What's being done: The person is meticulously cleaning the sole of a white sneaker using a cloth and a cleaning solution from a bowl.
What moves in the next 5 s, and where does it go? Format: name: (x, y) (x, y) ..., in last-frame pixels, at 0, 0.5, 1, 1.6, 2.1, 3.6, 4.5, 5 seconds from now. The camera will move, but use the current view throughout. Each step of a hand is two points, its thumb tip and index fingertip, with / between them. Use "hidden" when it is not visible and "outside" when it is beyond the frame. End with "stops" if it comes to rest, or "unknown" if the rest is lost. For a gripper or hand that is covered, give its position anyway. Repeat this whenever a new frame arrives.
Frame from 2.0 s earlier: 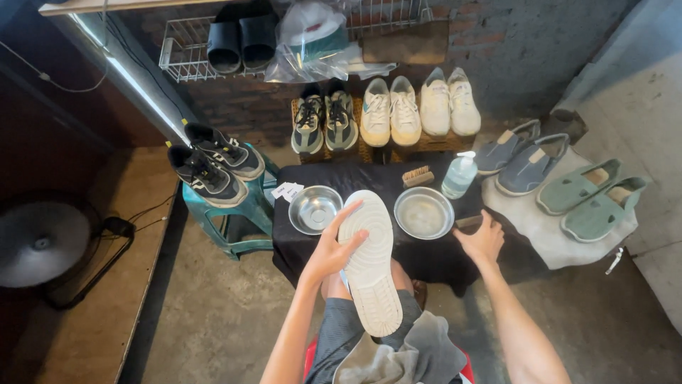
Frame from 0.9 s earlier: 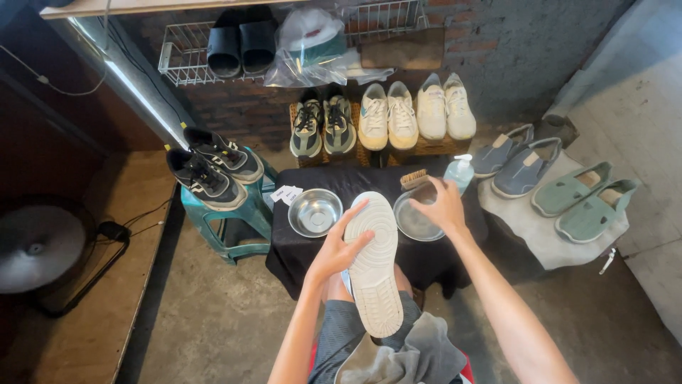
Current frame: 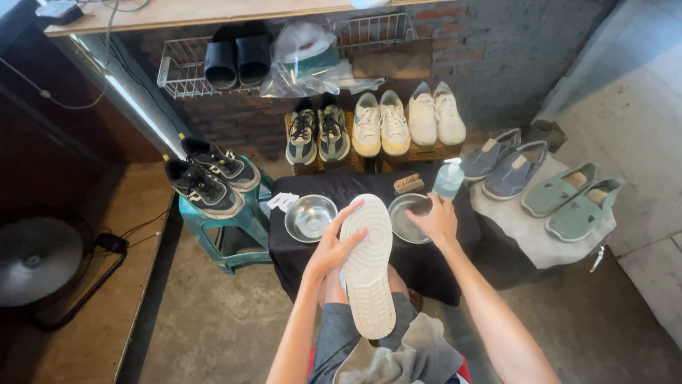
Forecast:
white sneaker: (368, 267) (369, 269) (373, 278) (375, 279) (373, 282) (375, 282) stops
dark rectangular scrub brush: (421, 207) (417, 203) (396, 213) (397, 209) (374, 254) (366, 249) (367, 242) (383, 199)
left hand: (368, 231)/(365, 199) (357, 223)/(363, 200) (363, 227)/(368, 206) (364, 229)/(370, 205) (357, 226)/(369, 206) (387, 276)/(366, 200) (377, 274)/(360, 208) (389, 279)/(367, 210)
right hand: (405, 212)/(429, 196) (406, 216)/(427, 186) (382, 233)/(407, 185) (384, 231)/(399, 182) (365, 281)/(364, 227) (362, 280)/(351, 226) (358, 271)/(352, 213) (367, 221)/(381, 173)

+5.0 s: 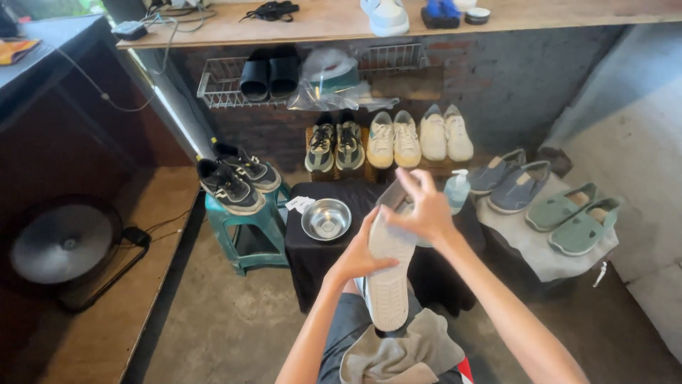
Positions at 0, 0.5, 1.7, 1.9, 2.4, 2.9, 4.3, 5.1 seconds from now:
dark rectangular scrub brush: (395, 195) (407, 191) (416, 217) (406, 262) (416, 234) (401, 276) (398, 260) (389, 254)
left hand: (398, 265)/(380, 204) (398, 261)/(382, 197) (396, 263)/(379, 197) (394, 261)/(378, 196) (392, 260)/(374, 195) (390, 250)/(374, 197) (381, 276)/(369, 200) (387, 281)/(376, 201)
right hand: (380, 214)/(394, 172) (396, 210)/(413, 168) (409, 241)/(414, 191) (407, 286)/(393, 243) (405, 258)/(417, 209) (399, 301)/(391, 252) (388, 284)/(401, 237) (379, 282)/(388, 234)

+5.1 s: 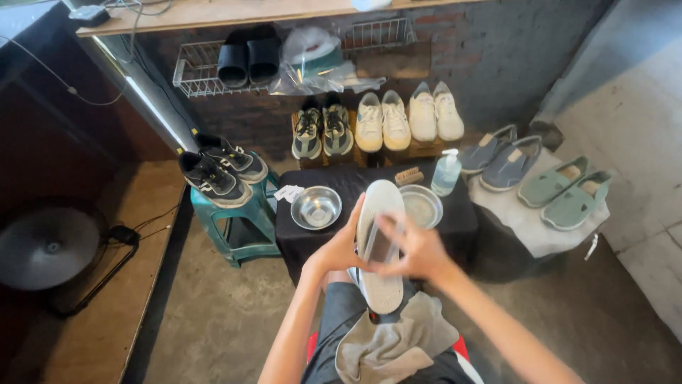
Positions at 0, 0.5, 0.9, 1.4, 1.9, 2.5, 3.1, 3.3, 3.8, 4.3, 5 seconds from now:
dark rectangular scrub brush: (379, 242) (379, 224) (372, 242) (370, 232) (384, 214) (377, 242) (369, 246) (370, 233) (387, 208) (367, 250) (372, 232)
right hand: (371, 270)/(377, 221) (368, 249)/(381, 200) (370, 271)/(362, 224) (374, 253)/(361, 242) (379, 242)/(375, 194) (379, 265)/(365, 219) (370, 272)/(357, 231) (365, 266)/(364, 211) (377, 235)/(380, 187) (367, 279)/(351, 234) (372, 259)/(357, 211)

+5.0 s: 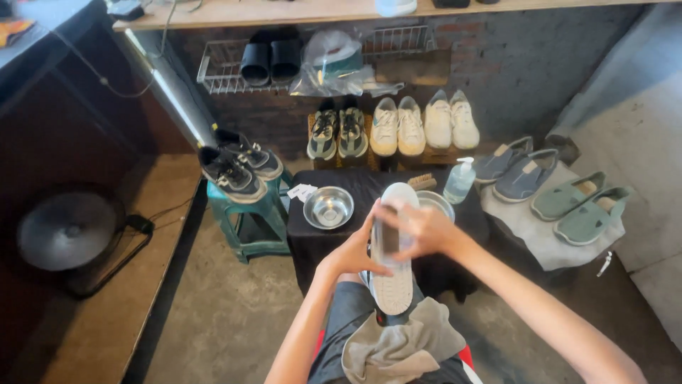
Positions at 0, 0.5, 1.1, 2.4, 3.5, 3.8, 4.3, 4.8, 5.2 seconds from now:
dark rectangular scrub brush: (388, 233) (387, 223) (399, 203) (402, 202) (392, 210) (403, 184) (406, 178) (395, 181) (421, 204)
left hand: (392, 276)/(378, 196) (397, 274)/(382, 188) (392, 276)/(383, 196) (395, 275)/(384, 195) (395, 279)/(382, 205) (395, 280)/(388, 201) (396, 281)/(385, 202) (398, 278)/(388, 207) (391, 272)/(379, 195)
right hand: (385, 258)/(374, 210) (377, 247)/(379, 201) (385, 225)/(398, 175) (387, 225)/(400, 175) (376, 234)/(384, 183) (390, 201)/(407, 160) (386, 193)/(407, 158) (376, 196)/(400, 163) (405, 212)/(435, 187)

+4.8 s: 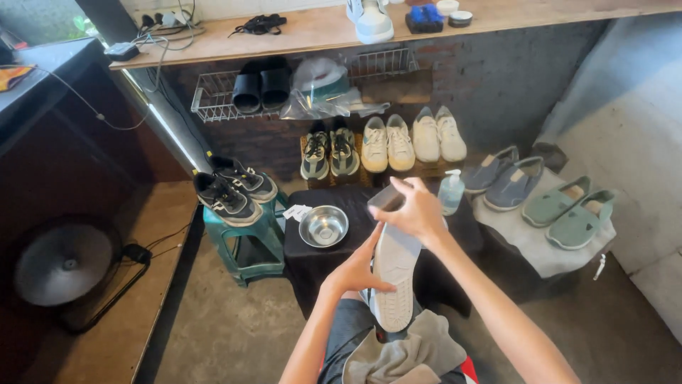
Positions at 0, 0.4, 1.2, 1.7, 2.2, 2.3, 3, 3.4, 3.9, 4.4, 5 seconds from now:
white sneaker: (393, 268) (386, 265) (387, 267) (389, 270) (383, 261) (384, 261) (382, 260) (382, 262) stops
dark rectangular scrub brush: (386, 198) (412, 219) (409, 210) (420, 215) (403, 257) (414, 230) (414, 219) (410, 223) (393, 255) (414, 208) (391, 235)
left hand: (393, 295)/(380, 224) (386, 289)/(370, 213) (387, 292)/(370, 214) (390, 297)/(378, 219) (383, 285)/(363, 209) (384, 285)/(365, 208) (381, 283)/(362, 208) (380, 286)/(363, 210) stops
right hand: (368, 214)/(390, 181) (397, 228)/(424, 202) (397, 229)/(414, 187) (409, 237)/(419, 195) (394, 282)/(394, 236) (401, 251)/(409, 208) (401, 242)/(411, 198) (397, 242)/(410, 202) (387, 279)/(379, 235) (400, 222)/(418, 186) (378, 257)/(382, 213)

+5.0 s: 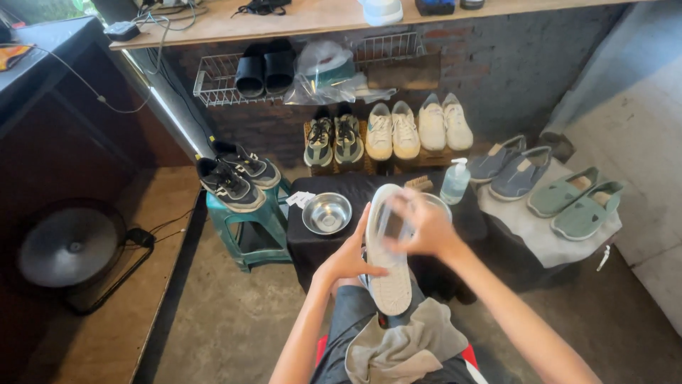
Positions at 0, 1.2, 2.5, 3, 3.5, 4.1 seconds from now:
dark rectangular scrub brush: (393, 222) (395, 203) (393, 221) (386, 235) (385, 246) (397, 215)
left hand: (387, 274)/(370, 197) (399, 257)/(379, 193) (396, 264)/(377, 191) (392, 274)/(374, 193) stops
right hand: (380, 244)/(384, 199) (382, 215)/(398, 173) (382, 245)/(382, 196) (388, 263)/(370, 215) (379, 275)/(369, 227) (383, 237)/(390, 191)

